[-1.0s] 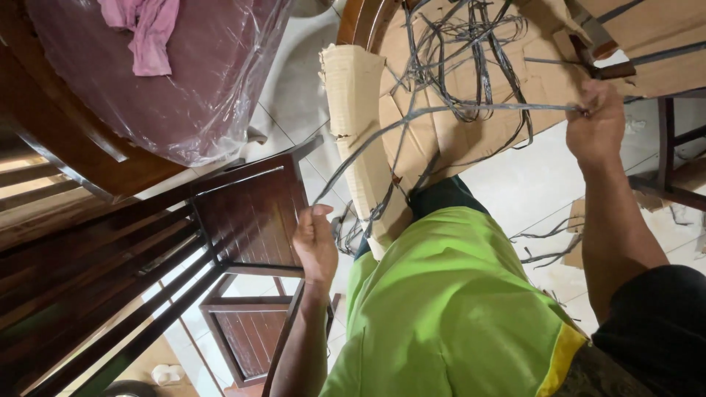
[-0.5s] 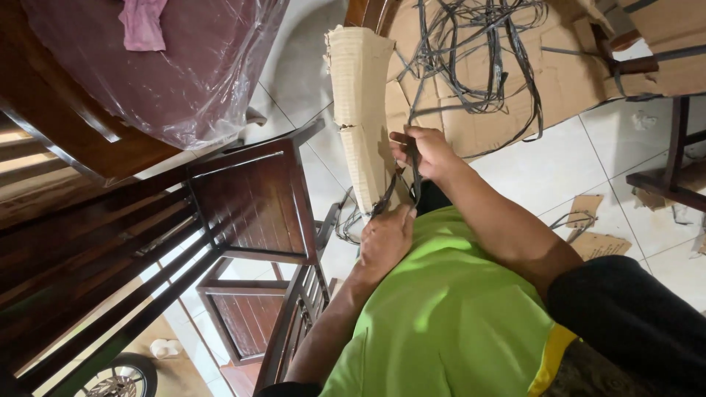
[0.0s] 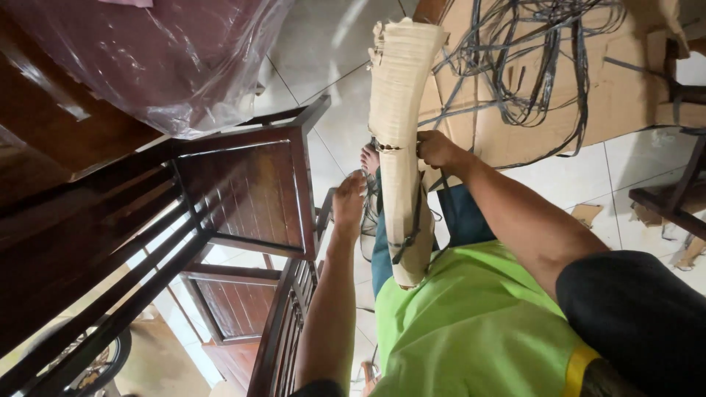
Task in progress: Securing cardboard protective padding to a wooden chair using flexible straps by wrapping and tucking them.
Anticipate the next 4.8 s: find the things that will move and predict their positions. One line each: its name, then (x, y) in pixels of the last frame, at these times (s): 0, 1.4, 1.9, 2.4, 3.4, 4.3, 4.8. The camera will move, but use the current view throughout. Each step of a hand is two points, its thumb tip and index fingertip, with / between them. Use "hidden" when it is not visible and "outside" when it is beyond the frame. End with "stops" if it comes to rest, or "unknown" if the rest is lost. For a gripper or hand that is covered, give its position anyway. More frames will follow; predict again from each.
black plastic tying strap: (420, 149) (427, 198) (393, 211) (398, 189) (395, 199) (397, 199) (399, 188)
left hand: (357, 169)/(364, 174) (368, 201)/(385, 206) (376, 196)/(385, 192) (398, 192)/(397, 188) (382, 197)/(383, 190) (387, 224)/(381, 227) (371, 211)/(376, 198)
right hand: (420, 150)/(410, 143) (450, 199)/(440, 200) (399, 221)/(401, 225) (408, 196)/(405, 198) (411, 214)/(413, 225) (415, 183)/(419, 189) (420, 172)/(418, 178)

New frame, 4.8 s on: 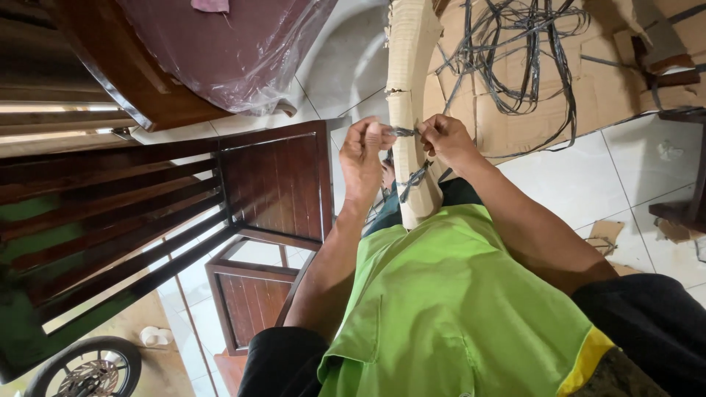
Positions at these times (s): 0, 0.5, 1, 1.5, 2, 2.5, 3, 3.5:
black plastic tying strap: (403, 131) (412, 132) (413, 133) (407, 137) (412, 130) (418, 129) (416, 129) (412, 134)
left hand: (377, 130)/(382, 125) (409, 135)/(417, 129) (400, 133)/(407, 133) (381, 136)/(392, 140) (409, 115)/(404, 111) (415, 134)/(417, 135) (410, 129)/(412, 128) (403, 134)/(401, 125)
right hand: (422, 130)/(420, 137) (419, 131)/(420, 139) (422, 130)/(424, 141) (419, 124)/(421, 136) (424, 126)/(425, 137) (424, 126)/(428, 128) (419, 144)/(416, 139) (413, 143)/(410, 137)

